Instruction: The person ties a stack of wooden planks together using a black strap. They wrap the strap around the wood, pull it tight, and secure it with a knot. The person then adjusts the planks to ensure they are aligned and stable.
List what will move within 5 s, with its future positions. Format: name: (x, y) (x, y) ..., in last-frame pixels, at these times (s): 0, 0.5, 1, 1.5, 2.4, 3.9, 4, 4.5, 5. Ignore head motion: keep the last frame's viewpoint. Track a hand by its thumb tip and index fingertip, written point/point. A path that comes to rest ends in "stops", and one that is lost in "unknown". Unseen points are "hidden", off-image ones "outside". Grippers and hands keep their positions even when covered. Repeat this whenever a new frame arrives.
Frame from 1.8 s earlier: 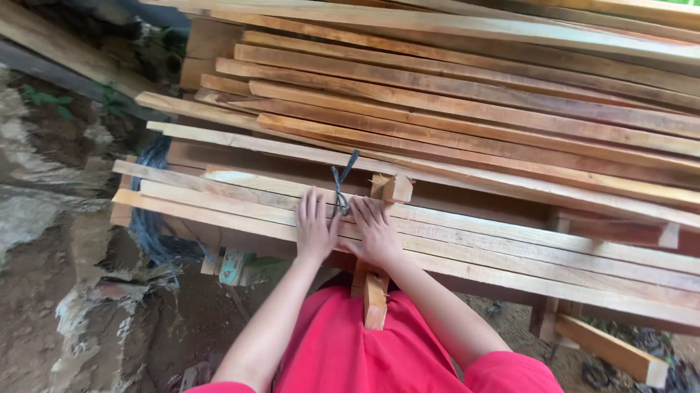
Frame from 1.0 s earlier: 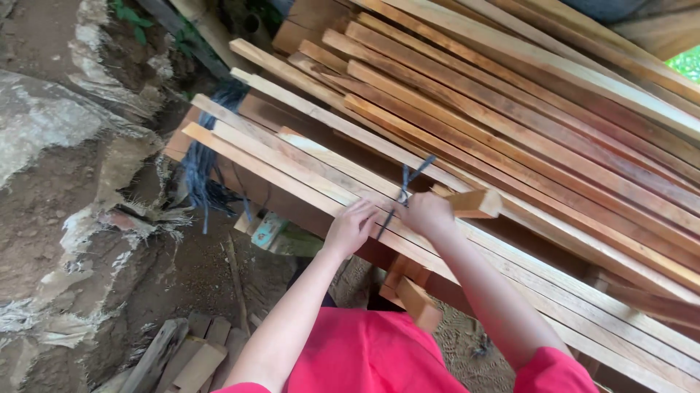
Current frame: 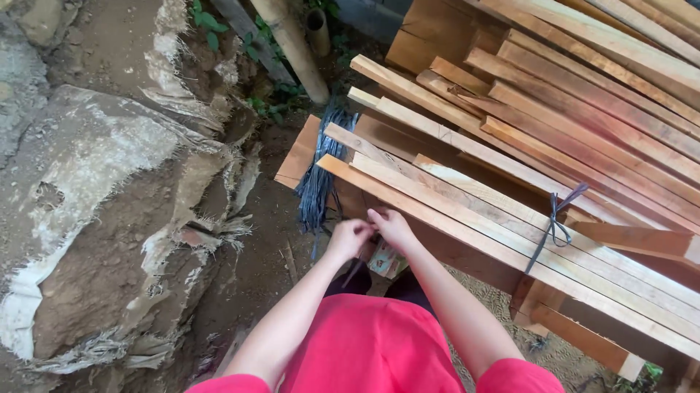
black strap: (359, 249) (404, 218) (562, 256) outside outside (681, 291) (679, 290) (692, 294) outside
left hand: (370, 232)/(371, 230) (390, 210)/(393, 211) (556, 270)/(549, 268) (630, 318)/(624, 307) outside (695, 294)/(672, 287) outside/(666, 292) outside/(699, 316) outside
right hand: (370, 212)/(372, 211) (412, 222)/(407, 223) (549, 256)/(535, 241) (683, 315)/(674, 304) outside (614, 332)/(598, 331) (610, 332)/(596, 332) (612, 336)/(601, 342) (698, 365)/(676, 379)

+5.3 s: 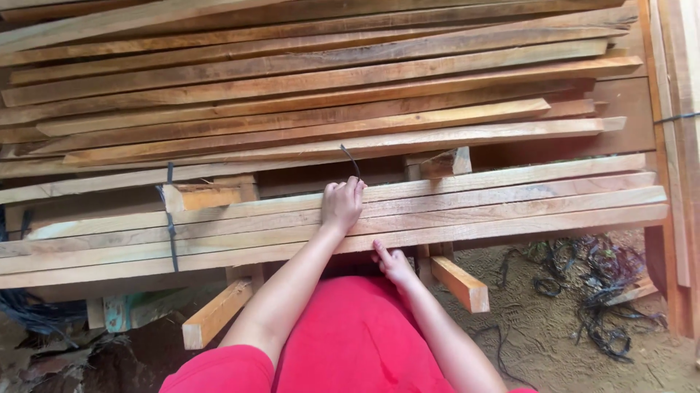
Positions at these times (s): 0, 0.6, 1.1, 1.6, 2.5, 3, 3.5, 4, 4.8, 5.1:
black strap: (358, 172) (358, 180) (357, 185) (378, 210) (365, 201) (371, 191) (367, 181) stops
left hand: (362, 184)/(360, 189) (365, 191)/(363, 196) (362, 193)/(358, 194) (358, 189)/(360, 201) (366, 170)/(371, 182) (339, 157)/(349, 161) (363, 175)/(367, 179) (369, 176)/(365, 183) (343, 186)/(325, 172) (368, 176)/(363, 188)
right hand: (376, 242)/(375, 265) (379, 239)/(376, 263) (380, 245)/(387, 257) (378, 189)/(384, 206) (380, 184)/(385, 175) (371, 201)/(370, 204) (367, 189)/(370, 190) (368, 189)/(369, 189) (363, 183)/(364, 189) (367, 183)/(366, 186)

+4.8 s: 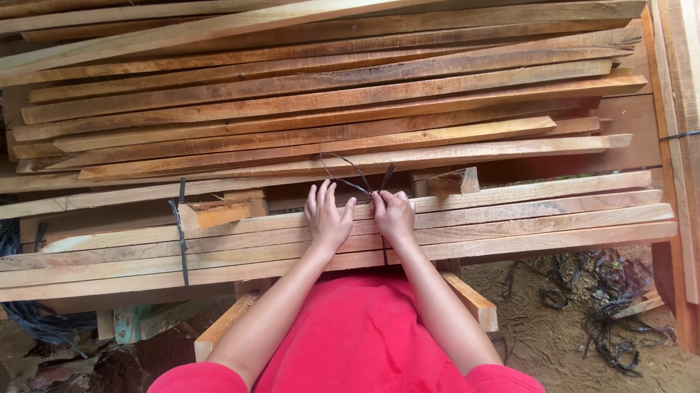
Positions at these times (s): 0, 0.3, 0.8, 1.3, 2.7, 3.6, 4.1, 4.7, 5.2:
left hand: (353, 200)/(336, 185) (378, 189)/(372, 200) (353, 165)/(361, 170) (377, 191)/(374, 200) (372, 200)/(368, 200) (372, 201)/(366, 202) (371, 197)/(365, 200) (371, 192)/(366, 196) (376, 189)/(371, 193)
right hand: (373, 196)/(374, 202) (377, 196)/(376, 199) (377, 197)/(375, 200) (380, 196)/(378, 198) (374, 211)/(373, 210) (371, 222)/(367, 220) (368, 212)/(367, 210) (380, 199)/(374, 195) (381, 196)/(374, 195)

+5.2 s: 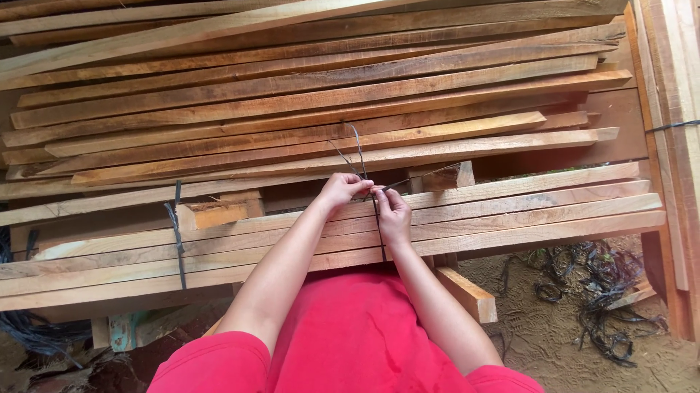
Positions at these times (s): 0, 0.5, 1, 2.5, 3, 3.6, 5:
black strap: (374, 196) (373, 207) (377, 208) (368, 210) (371, 203) (370, 209) (371, 195)
left hand: (372, 184)/(368, 189) (372, 184)/(366, 188) (376, 198)/(373, 199) (370, 184)/(374, 193) (368, 182)/(370, 190) (367, 182)/(371, 190) (364, 145)/(365, 148)
right hand: (378, 191)/(371, 190) (371, 217)/(366, 215) (377, 214)/(371, 217) (369, 222)/(367, 222) (373, 182)/(367, 186) (370, 219)/(365, 223) (369, 197)/(371, 193)

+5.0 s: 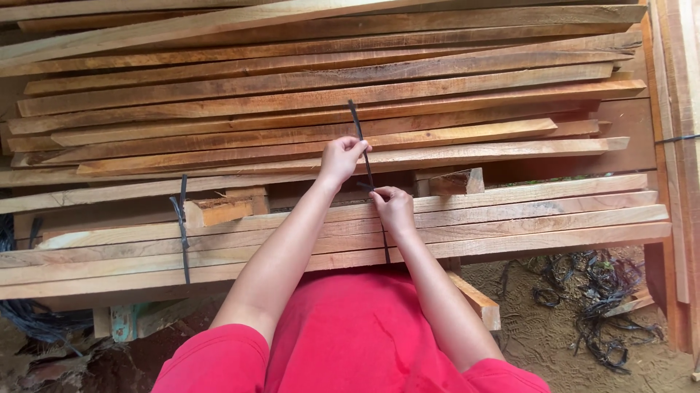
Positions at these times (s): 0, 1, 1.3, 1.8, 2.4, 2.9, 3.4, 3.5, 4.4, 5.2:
left hand: (368, 143)/(369, 146) (370, 203)/(371, 197) (373, 201)/(373, 197) (371, 200)/(374, 198) (371, 197)/(372, 198) (370, 197)/(371, 198) (369, 192)/(370, 197) (361, 187)/(364, 190) (359, 182)/(362, 190) (358, 181)/(362, 186)
right hand: (372, 196)/(373, 192) (374, 196)/(372, 198) (376, 197)/(375, 200) (378, 199)/(372, 196) (376, 201)/(376, 204) (378, 202)/(379, 200) (377, 204)/(382, 205) (376, 218)/(383, 220) (378, 204)/(374, 203) (380, 204)/(375, 206)

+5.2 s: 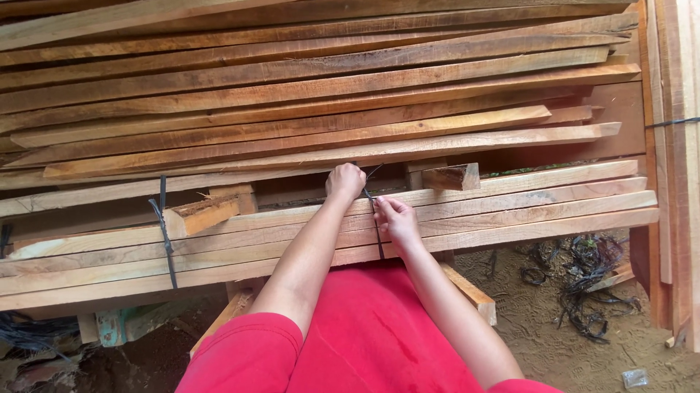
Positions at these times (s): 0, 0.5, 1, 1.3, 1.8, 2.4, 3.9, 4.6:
left hand: (356, 176)/(360, 181) (357, 174)/(360, 178) (355, 174)/(358, 178) (355, 175)/(358, 181) (317, 184)/(309, 201) (319, 196)/(308, 209) (326, 229)/(307, 205) (323, 257)/(331, 241)
right hand: (381, 201)/(376, 202) (378, 202)/(373, 216) (381, 205)/(376, 218) (388, 213)/(378, 214) (375, 187)/(381, 186) (371, 193)/(381, 188) (336, 220)/(341, 206) (306, 247)/(344, 218)

